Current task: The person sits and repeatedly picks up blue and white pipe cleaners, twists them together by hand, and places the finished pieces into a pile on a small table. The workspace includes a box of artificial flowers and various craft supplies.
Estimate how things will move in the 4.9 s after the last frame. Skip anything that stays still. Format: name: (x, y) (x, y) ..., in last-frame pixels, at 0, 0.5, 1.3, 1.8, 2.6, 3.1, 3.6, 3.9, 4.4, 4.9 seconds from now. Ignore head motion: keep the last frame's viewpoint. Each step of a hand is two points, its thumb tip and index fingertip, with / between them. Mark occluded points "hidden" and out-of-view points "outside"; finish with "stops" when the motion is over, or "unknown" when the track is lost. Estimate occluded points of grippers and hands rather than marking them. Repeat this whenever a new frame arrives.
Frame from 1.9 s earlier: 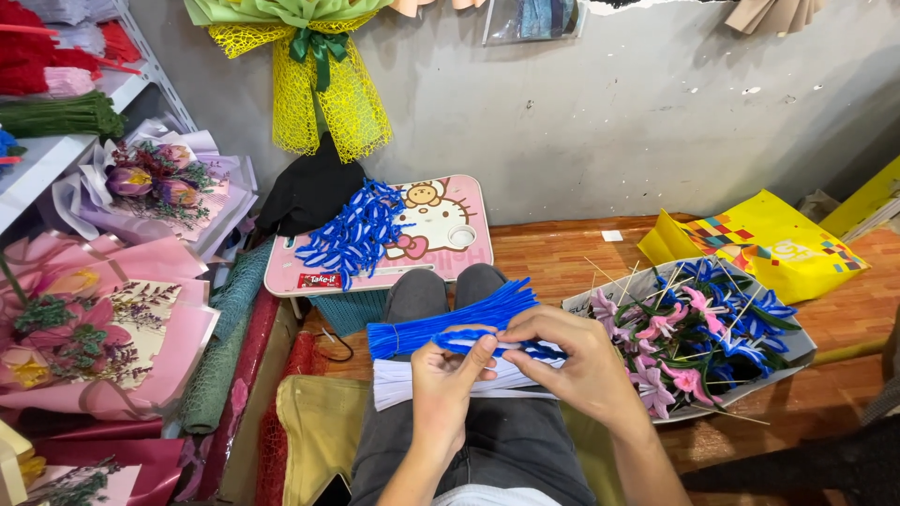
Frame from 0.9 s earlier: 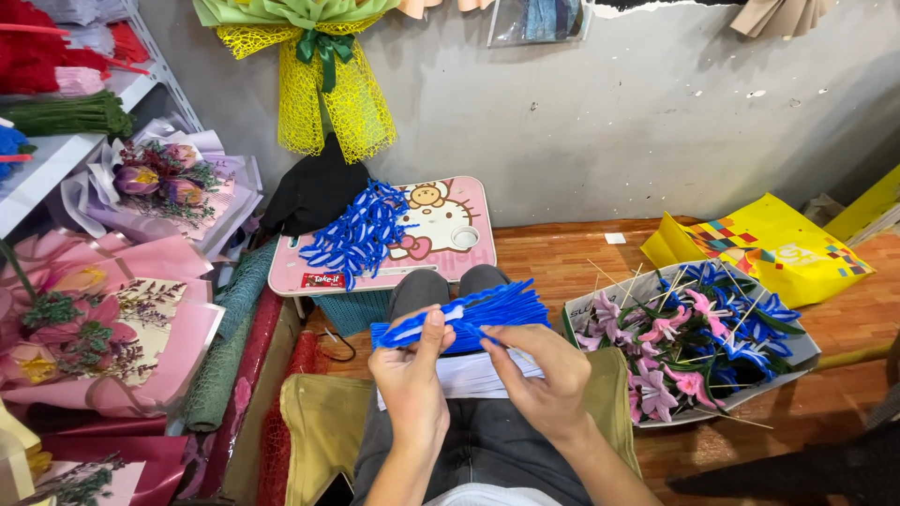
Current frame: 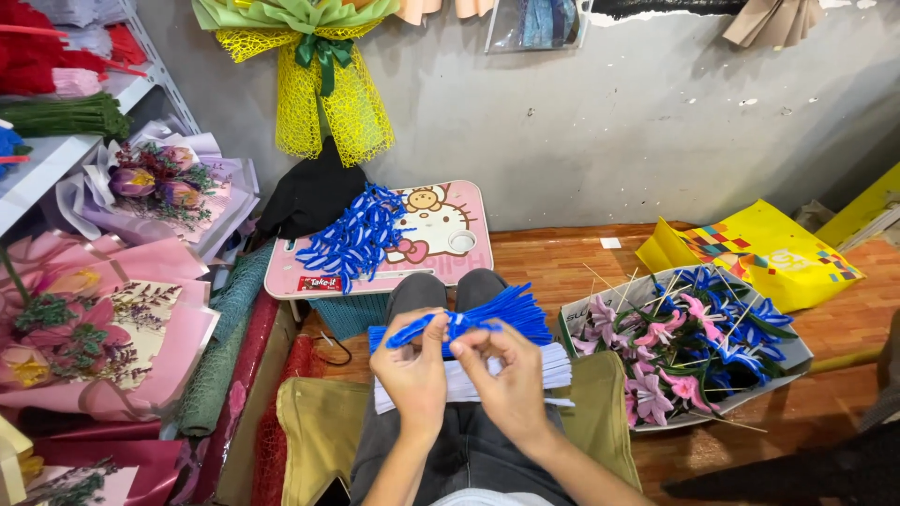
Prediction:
blue and white pipe cleaner petal: (433, 326) (458, 332) (424, 327) (431, 332) (449, 312) (505, 317) (497, 326) (493, 346) (485, 329) (398, 287)
left hand: (440, 313)/(442, 315) (476, 326)/(471, 333) (422, 312)/(428, 316) (440, 320)/(441, 336) (457, 322)/(459, 323) (501, 349)/(492, 355) (480, 332)/(478, 360) (482, 338)/(484, 365) (480, 333)/(470, 364) (385, 301)/(385, 296)
right hand: (454, 344)/(458, 348) (481, 321)/(481, 325) (456, 343)/(455, 337) (478, 331)/(457, 332) (471, 334)/(480, 339) (495, 330)/(493, 330) (488, 337)/(484, 320) (495, 332)/(475, 323) (487, 315)/(473, 309) (393, 430)/(382, 432)

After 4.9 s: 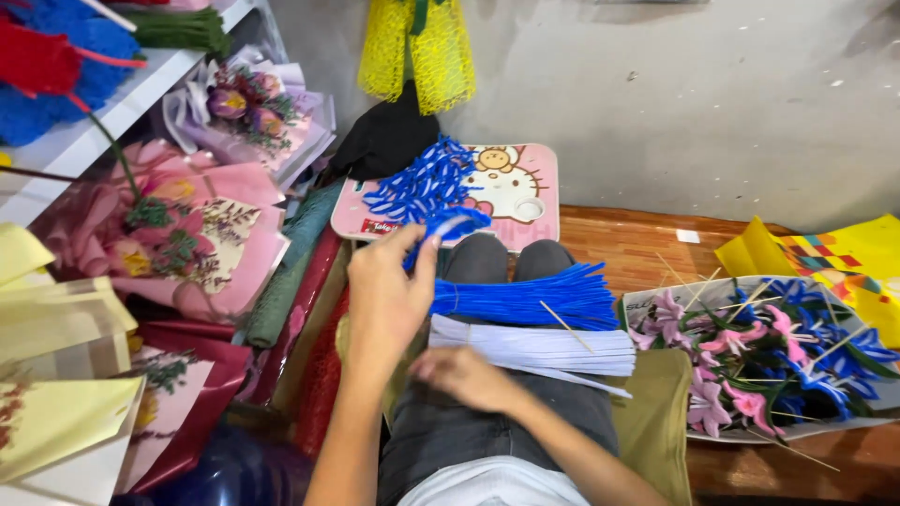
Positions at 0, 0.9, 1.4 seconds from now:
blue and white pipe cleaner petal: (447, 226) (406, 226) (492, 230)
left hand: (431, 240)/(432, 234) (394, 239)/(391, 255) (473, 241)/(470, 247)
right hand: (423, 370)/(411, 369) (396, 434)/(349, 437) (518, 266)/(513, 206)

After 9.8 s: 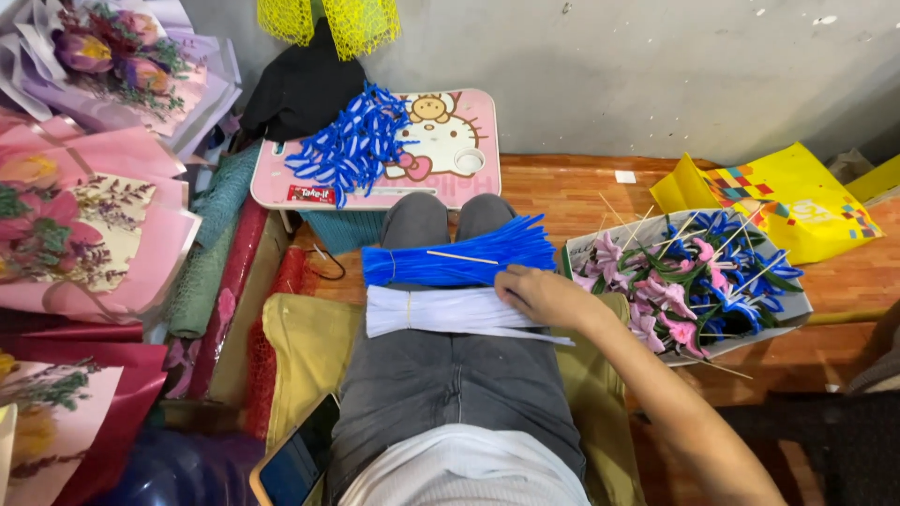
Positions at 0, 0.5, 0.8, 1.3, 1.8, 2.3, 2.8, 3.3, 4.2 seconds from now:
blue pipe cleaner: hidden hidden hidden hidden (565, 295) (478, 401) (477, 367) (596, 231) (440, 276)
white pipe cleaner: hidden hidden hidden hidden hidden hidden (479, 327) (624, 159) (424, 230)
right hand: (507, 298)/(503, 295) (524, 288)/(510, 286) (520, 303)/(509, 293) (585, 294)/(575, 283) (599, 318)/(595, 322) (527, 344)/(526, 338) (556, 332)/(549, 327) (636, 280)/(627, 273) (469, 335)/(473, 359)

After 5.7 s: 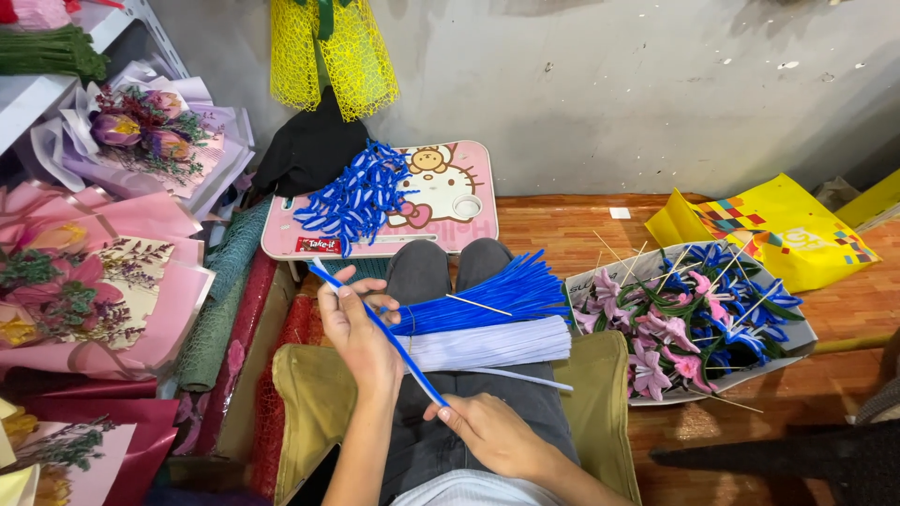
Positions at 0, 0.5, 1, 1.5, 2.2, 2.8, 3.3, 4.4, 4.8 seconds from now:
blue pipe cleaner: (394, 342) (394, 348) (410, 352) (415, 367) (371, 362) (489, 387) (508, 394) stops
white pipe cleaner: (392, 346) (394, 355) (407, 355) (412, 373) (371, 367) (479, 387) (498, 394) (478, 339) (492, 338)
left hand: (342, 287)/(354, 274) (358, 279)/(360, 290) (365, 283)/(369, 284) (379, 285)/(380, 270) (312, 291)/(326, 287) (477, 332)/(494, 327) (493, 352)/(503, 342) (486, 352)/(493, 327) (499, 351)/(506, 333)
right hand: (440, 407)/(426, 420) (435, 419)/(426, 430) (439, 401)/(414, 405) (439, 409)/(414, 426) (462, 403)/(458, 398) (474, 320)/(471, 317) (489, 331)/(487, 323) (497, 318)/(502, 324) (502, 316)/(505, 327)

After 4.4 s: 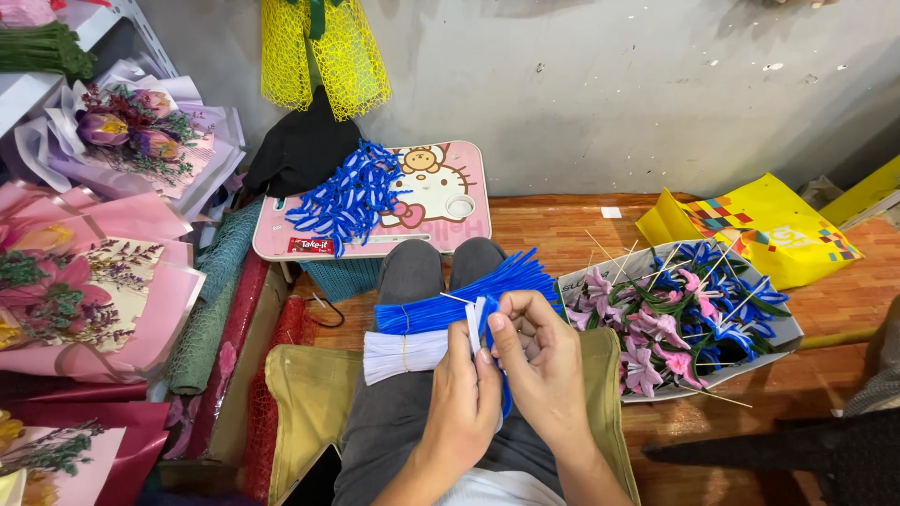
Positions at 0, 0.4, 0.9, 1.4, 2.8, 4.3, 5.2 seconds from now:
blue pipe cleaner: (503, 387) (506, 386) (498, 372) (499, 376) (496, 373) hidden (351, 334)
white pipe cleaner: (475, 337) (489, 337) (493, 351) (494, 359) (492, 352) (491, 330) (353, 329)
left hand: (483, 350)/(490, 326) (496, 349)/(503, 331) (500, 372)/(522, 325) (507, 371)/(528, 351) (505, 365)/(515, 350) (488, 344)/(498, 348) (309, 318)/(337, 327)
right hand: (494, 317)/(498, 323) (499, 315)/(502, 325) (499, 329)/(490, 312) (506, 330)/(502, 327) (505, 340)/(503, 340) (493, 336)/(499, 334) (416, 372)/(420, 367)

